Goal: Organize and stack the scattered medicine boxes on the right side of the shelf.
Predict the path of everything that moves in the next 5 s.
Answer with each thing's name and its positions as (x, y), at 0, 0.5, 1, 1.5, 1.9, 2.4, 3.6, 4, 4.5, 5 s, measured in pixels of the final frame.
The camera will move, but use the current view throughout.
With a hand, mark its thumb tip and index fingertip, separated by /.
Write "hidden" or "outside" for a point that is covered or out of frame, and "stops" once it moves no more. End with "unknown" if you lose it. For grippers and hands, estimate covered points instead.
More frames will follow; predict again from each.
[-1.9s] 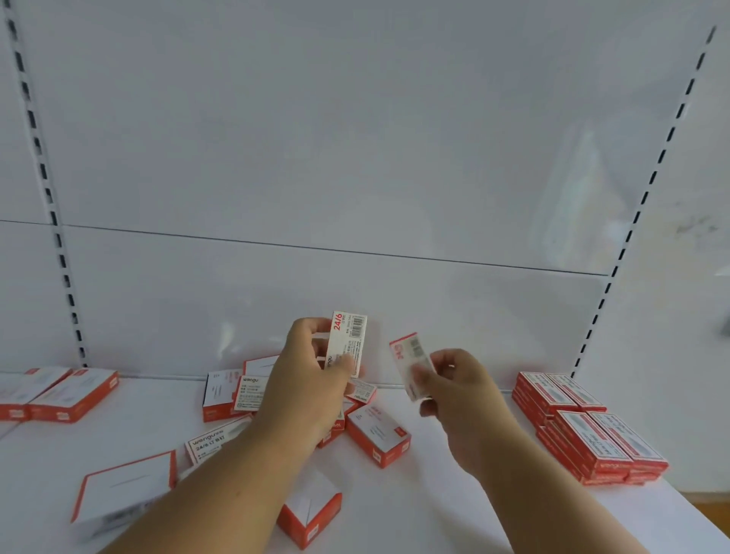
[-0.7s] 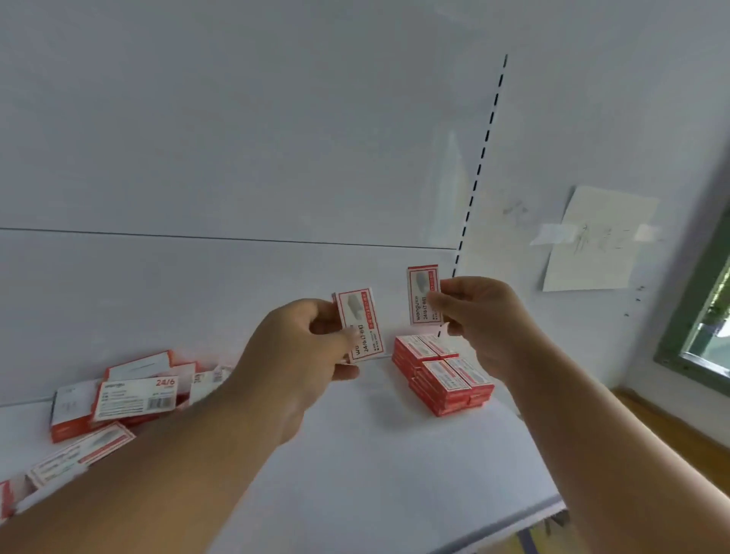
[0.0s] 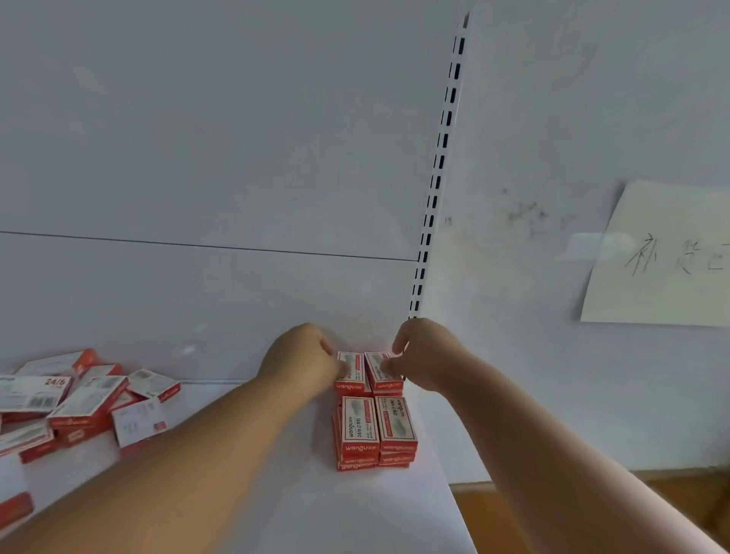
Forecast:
red-bordered staple box: (31, 394) (31, 394) (31, 394) (25, 402) outside outside (10, 329) (292, 330) (354, 411) (347, 412)
red-bordered staple box: (23, 437) (23, 437) (23, 437) (23, 437) (23, 437) outside (102, 311) (361, 326) (393, 414) (373, 417)
left hand: (346, 362)/(335, 360) (191, 363)/(191, 340) outside outside outside outside outside (286, 335)/(283, 326) (356, 408)/(341, 399) (194, 432)/(181, 415)
right hand: (384, 361)/(401, 359) (242, 316)/(249, 303) outside/(4, 356) (6, 398)/(15, 375) outside outside (77, 323)/(67, 301) (353, 330)/(372, 314) (397, 408)/(406, 398) (240, 383)/(257, 381)

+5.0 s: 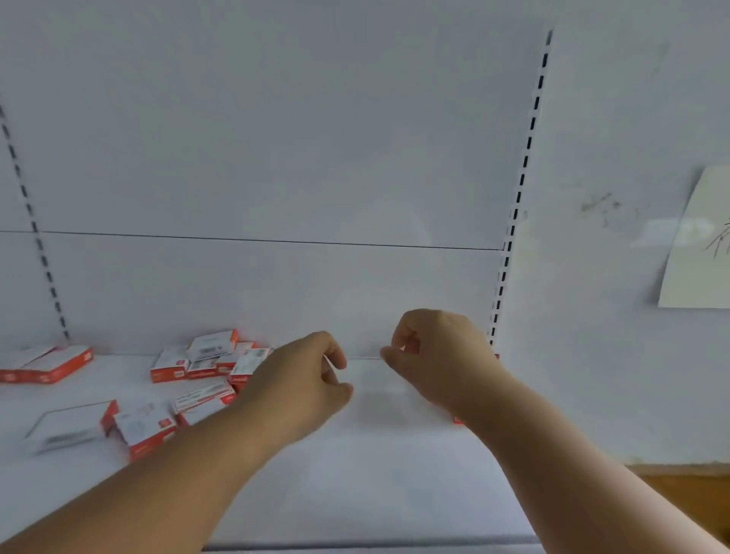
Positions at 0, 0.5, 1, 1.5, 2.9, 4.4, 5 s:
red-bordered staple box: (202, 397) (202, 397) (202, 397) (202, 397) hidden (198, 342) (310, 329)
red-bordered staple box: (250, 363) (250, 363) (250, 363) (250, 363) hidden (246, 347) (369, 341)
white and orange box: (73, 426) (74, 422) (44, 358) outside outside stops
white and orange box: (145, 428) (133, 432) (131, 362) (14, 366) hidden outside outside
left hand: (351, 382)/(341, 369) (57, 425)/(71, 390) (20, 357)/(28, 342) outside (3, 377)/(7, 359) (199, 356)/(205, 331) (307, 349)/(315, 325)
right hand: (384, 344)/(396, 344) (98, 409)/(126, 389) (91, 381)/(118, 324) outside (61, 343)/(70, 348) (271, 348)/(236, 334) (375, 324)/(382, 308)

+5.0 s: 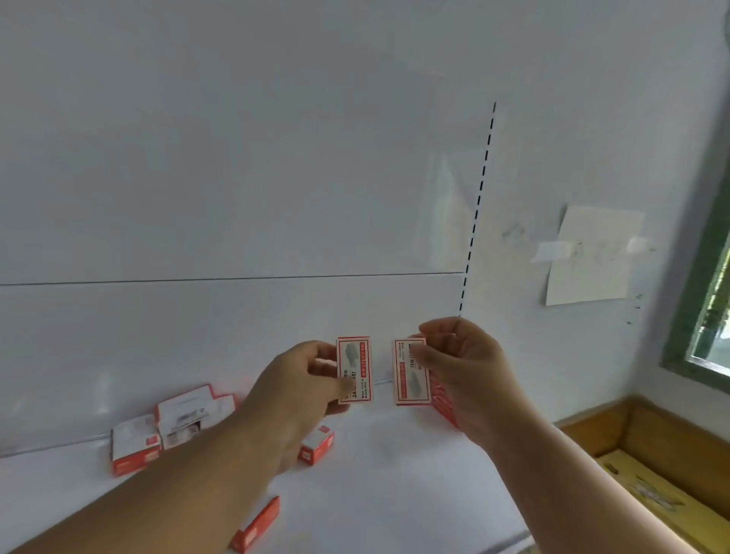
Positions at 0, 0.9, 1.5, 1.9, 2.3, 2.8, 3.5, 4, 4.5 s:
red-bordered staple box: (354, 369) (438, 352) stops
red-bordered staple box: (412, 371) (461, 349) stops
white and orange box: (257, 523) (257, 523) (257, 523) (250, 513) (246, 490) (211, 398) (37, 414) outside outside
white and orange box: (317, 443) (317, 443) (317, 443) (308, 437) (304, 366) (279, 385) (134, 379) outside outside
left hand: (348, 391)/(351, 364) (436, 348)/(430, 347) (336, 371)/(333, 361) (251, 476)/(249, 457) (245, 510)/(250, 463) (202, 401)/(223, 389) (21, 434)/(22, 393) outside outside
right hand: (413, 354)/(419, 339) (451, 334)/(453, 331) (365, 332)/(369, 328) (290, 423)/(309, 399) (307, 376)/(303, 367) (284, 385)/(273, 373) (136, 380)/(132, 372) outside outside

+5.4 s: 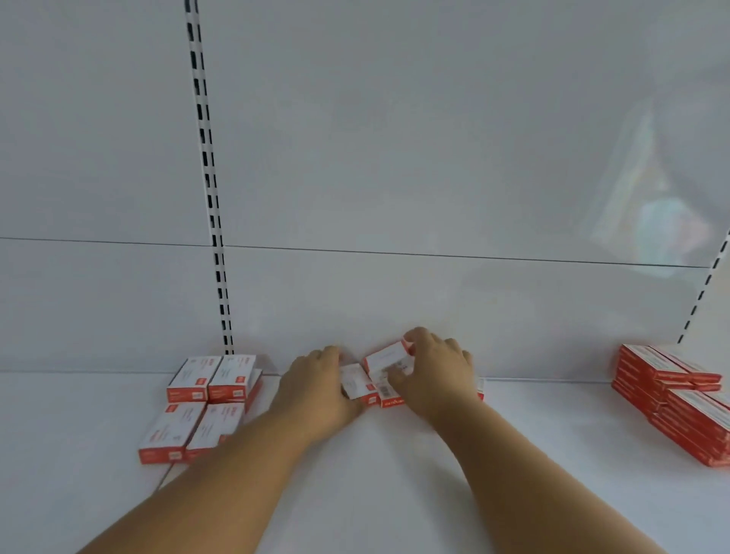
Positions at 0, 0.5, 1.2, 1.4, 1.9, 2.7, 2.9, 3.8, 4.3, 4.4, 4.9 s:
red-bordered staple box: (388, 392) (388, 392) (388, 392) (388, 392) (388, 392) (388, 392) (388, 392) (389, 349) (408, 361) (413, 363) (413, 355)
red-bordered staple box: (460, 379) (460, 379) (460, 379) (460, 379) (460, 379) hidden hidden (468, 346) (465, 360) (466, 361) (475, 360)
white and orange box: (358, 384) (330, 344) (334, 344) (323, 346) (175, 415) stops
white and orange box: (388, 358) (380, 344) (390, 357) (373, 362) (222, 412) (218, 414) stops
left hand: (377, 402)/(353, 358) (345, 370)/(331, 323) (328, 362)/(341, 323) (311, 355)/(330, 313) (156, 402)/(156, 388) (294, 390)/(297, 376) (352, 384)/(353, 370) (400, 380)/(400, 325) (412, 389)/(423, 331) (410, 383)/(424, 330) (398, 344)/(420, 341)
right hand: (392, 366)/(404, 337) (387, 341)/(386, 331) (387, 351)/(385, 327) (370, 347)/(362, 335) (225, 376)/(239, 375) (348, 372)/(362, 392) (420, 374)/(430, 383) (474, 361)/(478, 353) (468, 372)/(470, 345) (466, 369)/(473, 327) (481, 358)/(469, 353)

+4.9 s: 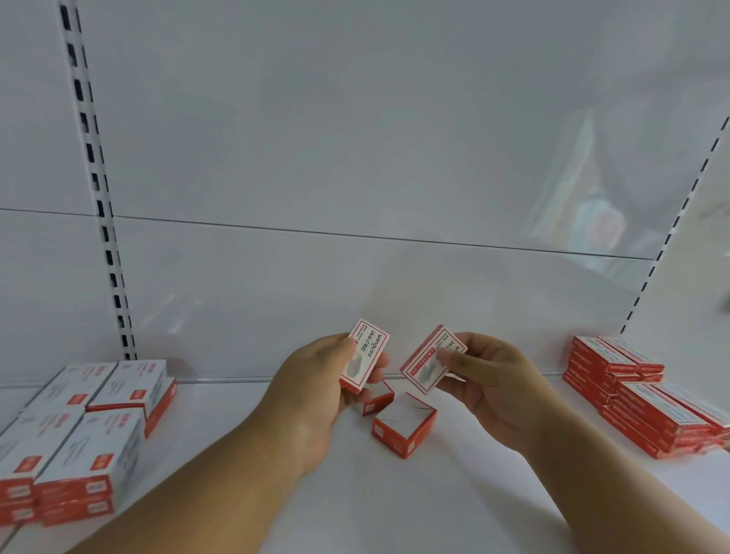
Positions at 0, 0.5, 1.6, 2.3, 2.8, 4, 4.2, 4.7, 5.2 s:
red-bordered staple box: (364, 355) (473, 351) (662, 391) stops
red-bordered staple box: (433, 359) (536, 333) (699, 394) stops
white and orange box: (375, 396) (375, 396) (375, 396) (369, 385) (360, 374) (89, 351) (78, 368) (84, 372) (70, 369)
white and orange box: (404, 424) (404, 424) (404, 424) (401, 421) (440, 340) (163, 347) (140, 367) (126, 366) (126, 366)
left hand: (346, 342)/(373, 339) (460, 348)/(470, 335) (642, 366)/(633, 368) (354, 390)/(357, 367) (342, 344)/(352, 368) (57, 346)/(53, 327) (46, 356)/(53, 348) (62, 362)/(47, 370) (39, 424)/outside
right hand: (441, 357)/(427, 351) (540, 325)/(523, 312) (660, 340)/(656, 333) (411, 448)/(388, 385) (456, 323)/(423, 344) (169, 337)/(184, 329) (148, 344)/(162, 347) (155, 338)/(178, 389) (55, 443)/(124, 421)

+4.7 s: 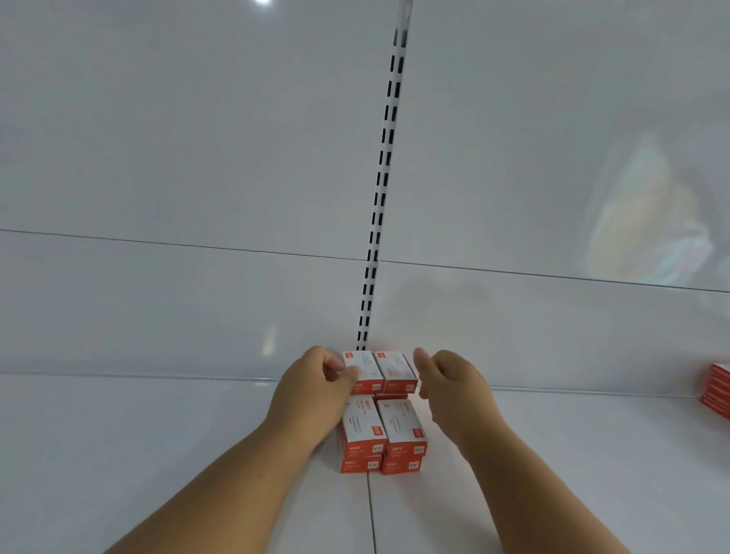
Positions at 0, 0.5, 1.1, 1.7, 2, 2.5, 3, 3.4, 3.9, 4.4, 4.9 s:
white and orange box: (363, 425) (360, 428) (385, 385) (450, 456) (432, 523) (431, 532) (464, 532) (491, 538) outside stops
white and orange box: (401, 426) (401, 426) (459, 383) (547, 447) (525, 520) (529, 546) (528, 534) (589, 553) outside outside outside
left hand: (356, 364)/(344, 368) (370, 404)/(349, 409) (366, 384)/(364, 379) (425, 451)/(440, 434) (416, 508)/(428, 491) (448, 552)/(427, 486) (479, 547)/(459, 485) (509, 553)/(490, 491) outside/(531, 513) outside/(531, 502) (378, 448)/(377, 418)
right hand: (418, 349)/(430, 388) (380, 419)/(404, 408) (472, 386)/(462, 364) (560, 466)/(544, 418) (536, 526)/(532, 501) (519, 499)/(565, 531) outside/(508, 492) outside/(586, 531) outside/(583, 535) outside/(580, 523) (446, 456)/(427, 430)

